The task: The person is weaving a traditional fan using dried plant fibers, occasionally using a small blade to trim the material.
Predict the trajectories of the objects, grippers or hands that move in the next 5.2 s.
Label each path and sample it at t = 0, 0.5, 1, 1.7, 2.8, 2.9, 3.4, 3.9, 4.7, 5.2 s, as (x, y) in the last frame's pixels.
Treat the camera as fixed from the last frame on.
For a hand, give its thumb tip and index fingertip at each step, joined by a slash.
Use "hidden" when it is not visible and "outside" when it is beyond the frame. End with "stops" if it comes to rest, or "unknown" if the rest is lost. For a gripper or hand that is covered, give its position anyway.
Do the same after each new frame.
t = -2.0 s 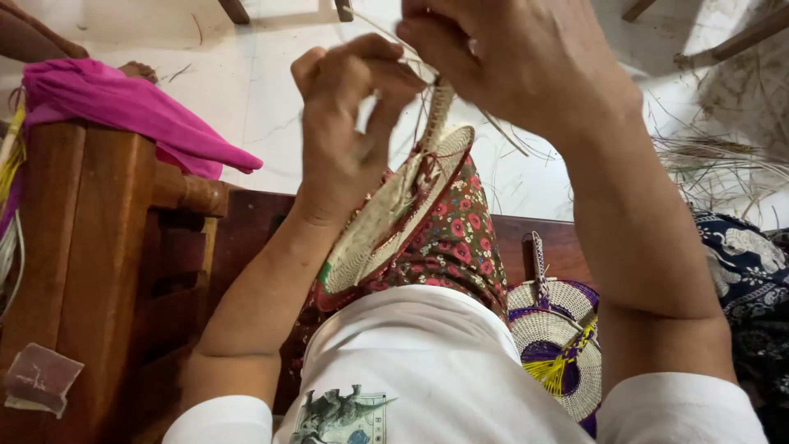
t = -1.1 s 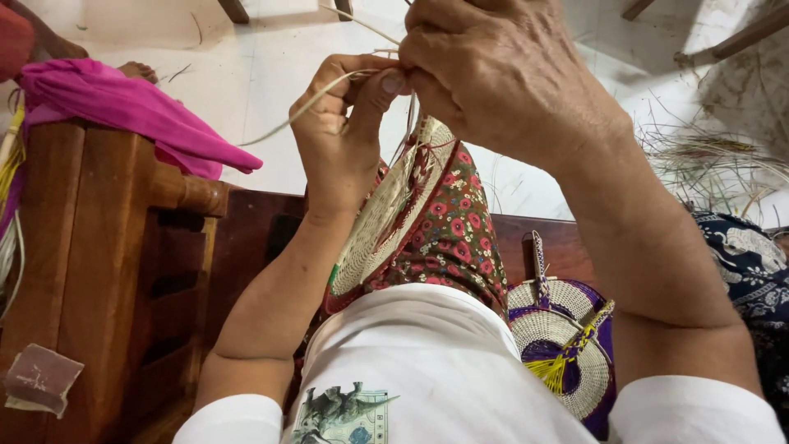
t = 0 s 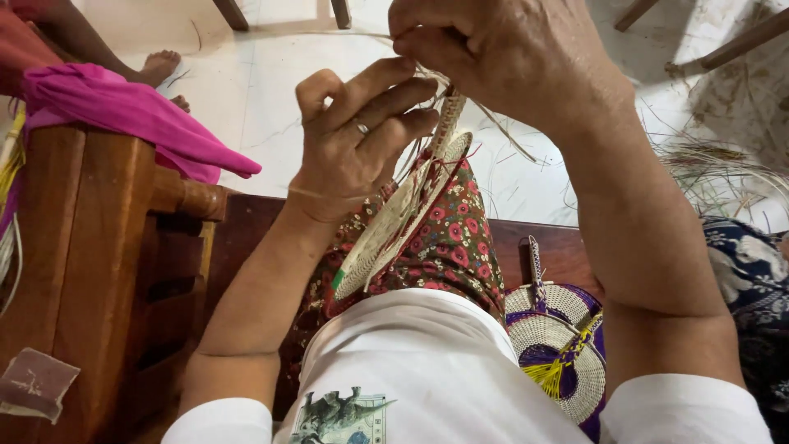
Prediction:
cream and red woven fan with loose fibers at the handle: (407, 207) (401, 209) (395, 215) (400, 219) (392, 222) (392, 222) (405, 220) (388, 225) (388, 227) (406, 224)
left hand: (438, 112)/(413, 123) (417, 99)/(412, 91) (400, 97)/(402, 78) (412, 111)/(415, 97) (398, 111)/(403, 116) (394, 114)/(397, 107) (441, 170)/(432, 163) (382, 117)/(388, 100) (382, 123)/(385, 110) (408, 160)/(430, 166)
right hand: (401, 27)/(416, 52) (443, 10)/(423, 17) (407, 90)/(392, 98) (439, 64)/(420, 70) (426, 122)/(390, 109) (395, 119)/(404, 131) (399, 58)/(399, 65) (387, 121)/(396, 137) (408, 131)/(384, 129) (393, 78)/(399, 89)

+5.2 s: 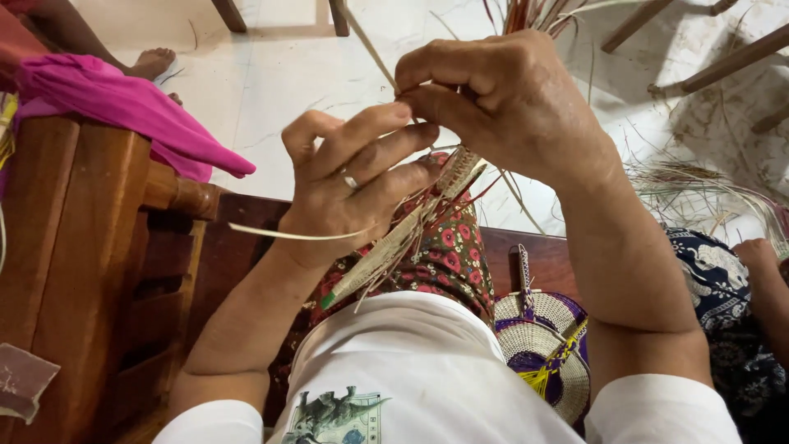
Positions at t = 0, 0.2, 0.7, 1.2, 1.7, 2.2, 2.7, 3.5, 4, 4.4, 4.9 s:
cream and red woven fan with loose fibers at the handle: (409, 224) (406, 221) (386, 226) (410, 232) (393, 230) (414, 229) (392, 236) (395, 240) (409, 239) (417, 225) (396, 240)
left hand: (415, 162)/(434, 169) (427, 160)/(425, 154) (392, 135)/(399, 129) (437, 184)/(444, 170) (395, 135)/(401, 141) (420, 182)/(426, 176) (397, 141)/(403, 129) (393, 147)/(395, 131) (415, 161)/(417, 140) (393, 184)/(428, 187) (398, 152)/(407, 146)
right hand: (403, 83)/(407, 94) (407, 79)/(416, 82) (392, 149)/(393, 141) (407, 90)/(412, 97) (400, 160)/(394, 149) (409, 81)/(409, 74) (405, 159)/(407, 151) (405, 156)/(395, 153) (407, 139)/(420, 128) (408, 106)/(416, 107) (400, 176)/(393, 178)

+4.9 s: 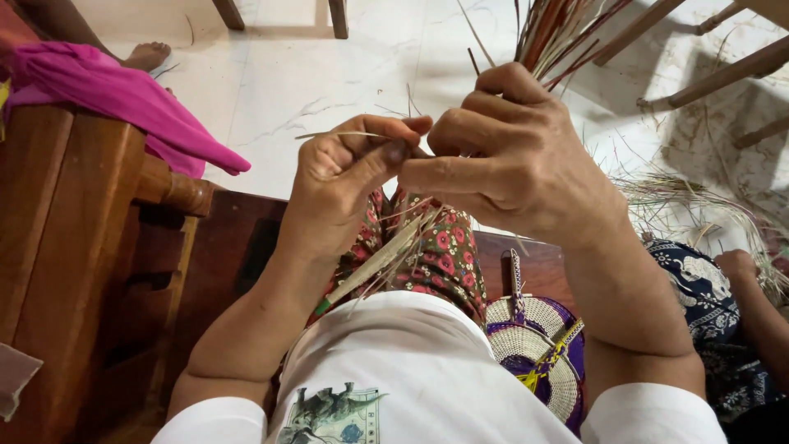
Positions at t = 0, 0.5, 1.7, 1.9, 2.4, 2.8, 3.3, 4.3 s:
cream and red woven fan with loose fibers at the handle: (401, 238) (421, 238) (410, 226) (407, 224) (403, 225) (393, 232) (413, 216) (424, 232)
left hand: (404, 152)/(414, 147) (446, 187)/(434, 181) (409, 132)/(421, 131) (410, 121)/(418, 130) (406, 104)/(386, 116) (409, 158)/(416, 161) (422, 174)/(423, 175) (424, 223)/(427, 206)
right hand: (408, 175)/(400, 176) (418, 114)/(423, 120) (417, 134)/(424, 140) (428, 133)/(430, 135) (422, 108)/(441, 118) (408, 159)/(412, 154) (458, 256)/(455, 250) (434, 242)/(440, 239)

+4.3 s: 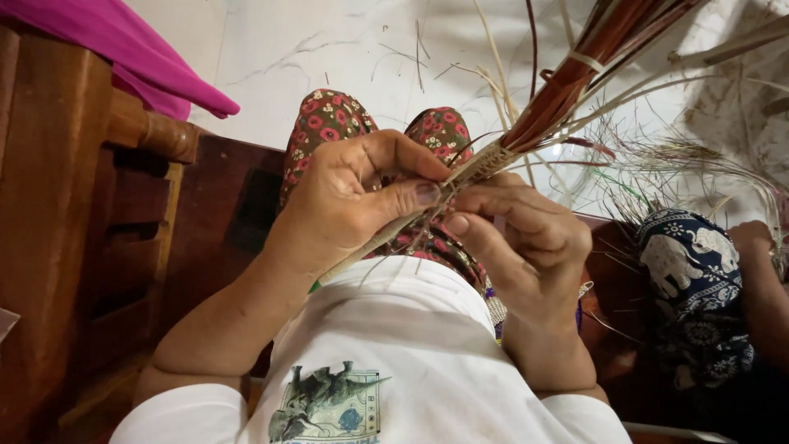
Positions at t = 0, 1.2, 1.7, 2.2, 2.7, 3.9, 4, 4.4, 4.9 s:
cream and red woven fan with loose fibers at the handle: (438, 203) (453, 173) (472, 153) (465, 154) (450, 162) (457, 160) (457, 160) (461, 158) (468, 163)
left hand: (439, 193)/(443, 172) (438, 197)/(439, 180) (440, 186)/(449, 157) (436, 177)/(447, 160) (431, 177)/(434, 162) (436, 190)/(434, 177) (436, 189)/(431, 178) (436, 191)/(438, 172) (437, 174)/(453, 171)
right hand: (450, 218)/(457, 213) (450, 201)/(452, 189) (476, 172)/(473, 161) (480, 175)/(482, 177) (451, 196)/(464, 179) (447, 196)/(472, 172) (445, 196)/(473, 173) (454, 183)/(474, 172) (482, 190)/(481, 181)

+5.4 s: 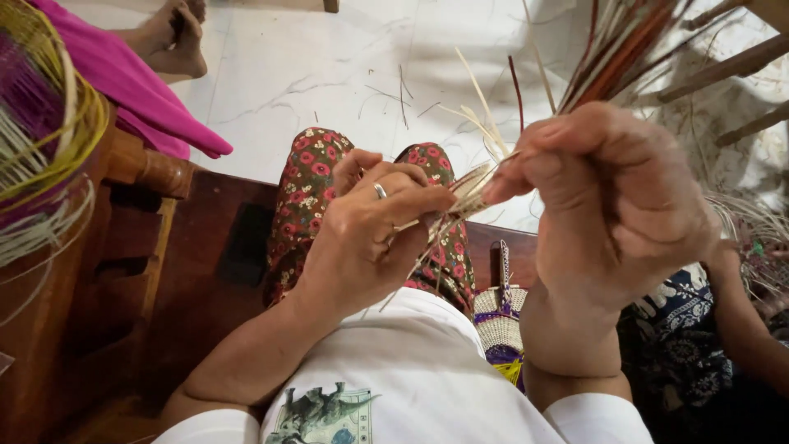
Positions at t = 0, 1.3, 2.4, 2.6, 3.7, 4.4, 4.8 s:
cream and red woven fan with loose fibers at the handle: (462, 197) (437, 204) (415, 215) (409, 218) (393, 192) (396, 202) (389, 210)
left hand: (420, 212)/(450, 209) (396, 191)/(437, 180) (440, 170)/(427, 135) (438, 173)/(429, 144) (401, 91)/(413, 60) (393, 115)/(414, 89) (391, 121)/(405, 95)
right hand: (539, 143)/(557, 137) (446, 190)/(477, 154) (449, 226)/(497, 139) (434, 198)/(462, 138) (426, 293)/(414, 244) (412, 156)/(403, 120) (405, 178)/(393, 168)

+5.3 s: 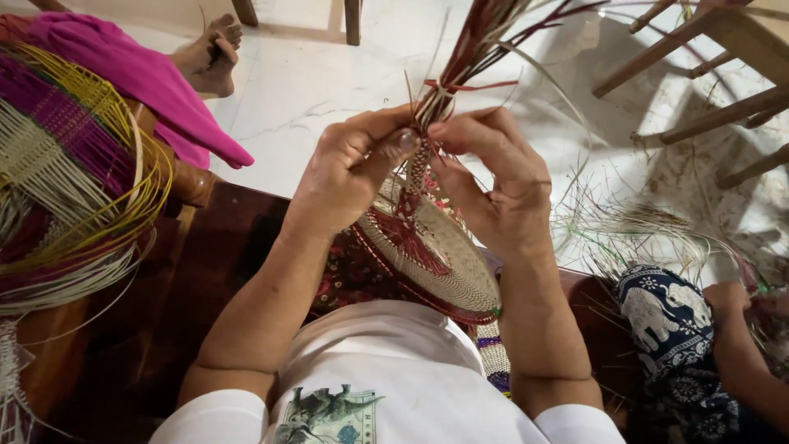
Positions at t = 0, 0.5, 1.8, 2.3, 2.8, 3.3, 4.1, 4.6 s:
cream and red woven fan with loose fibers at the handle: (409, 222) (409, 226) (432, 227) (428, 234) (429, 222) (418, 224) (414, 205) (414, 222)
left hand: (412, 147)/(433, 118) (425, 142)/(438, 114) (450, 182)/(459, 137) (449, 172)/(459, 139) (426, 161)/(439, 146) (424, 160)/(436, 127) (424, 96)/(462, 77) (418, 158)/(454, 115)
right hand: (435, 160)/(436, 129) (420, 196)/(417, 175) (473, 179)/(471, 178) (446, 221)/(448, 203) (488, 172)/(496, 127) (426, 202)/(427, 180) (600, 203)/(581, 215) (452, 153)/(444, 147)

